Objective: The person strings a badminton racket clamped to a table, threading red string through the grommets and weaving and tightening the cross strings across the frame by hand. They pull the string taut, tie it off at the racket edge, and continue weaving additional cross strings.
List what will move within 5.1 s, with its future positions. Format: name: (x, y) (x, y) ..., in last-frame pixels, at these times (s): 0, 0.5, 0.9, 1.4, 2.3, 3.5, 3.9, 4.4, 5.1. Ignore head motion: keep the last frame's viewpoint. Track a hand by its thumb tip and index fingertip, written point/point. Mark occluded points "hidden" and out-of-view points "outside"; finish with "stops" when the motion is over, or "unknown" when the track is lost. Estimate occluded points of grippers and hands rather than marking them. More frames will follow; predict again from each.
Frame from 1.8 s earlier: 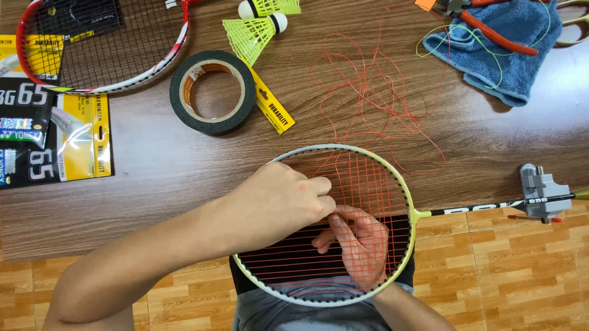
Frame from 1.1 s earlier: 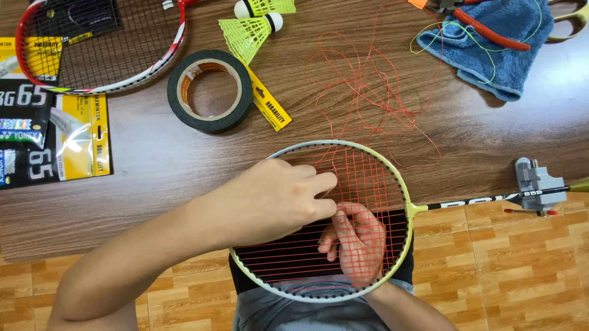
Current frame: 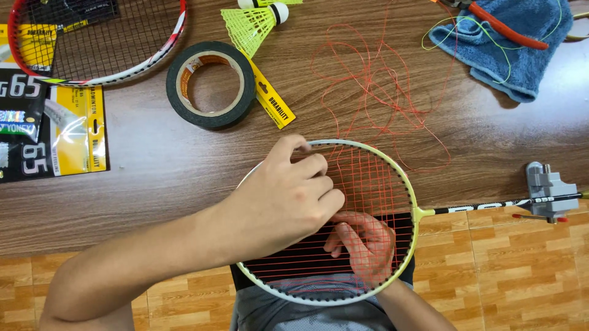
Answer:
red badminton string: (341, 172) (341, 172) (339, 172) (339, 170) (339, 172) (339, 187) (346, 192) stops
left hand: (325, 209)/(316, 205) (331, 230)/(318, 218) (329, 240)/(323, 231) (319, 240)/(316, 229) (334, 257)/(332, 248) (323, 246)/(331, 226) (333, 261)/(342, 245) (337, 275)/(343, 263) (347, 278)/(345, 271)
right hand: (342, 224)/(334, 216) (337, 229)/(334, 221) (335, 231)/(330, 234) (337, 227)/(332, 222) (348, 229)/(343, 221) (343, 233)/(334, 231) (340, 231)/(334, 220) stops

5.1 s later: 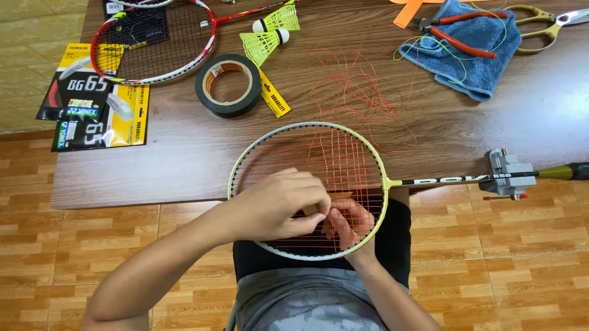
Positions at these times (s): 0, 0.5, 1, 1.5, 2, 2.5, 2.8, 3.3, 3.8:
left hand: (319, 222)/(317, 216) (306, 211)/(304, 206) (310, 218)/(308, 212) (314, 225)/(313, 221) (319, 230)/(322, 221) (311, 221)/(307, 219) (306, 231)/(309, 224) (316, 233)/(314, 229) (315, 231)/(318, 223)
right hand: (332, 210)/(327, 209) (335, 213)/(330, 212) (323, 216)/(322, 211) (324, 221)/(321, 216) (327, 218)/(324, 219) (331, 219)/(328, 215) (323, 225)/(323, 223) (321, 232)/(320, 227) (324, 230)/(321, 227)

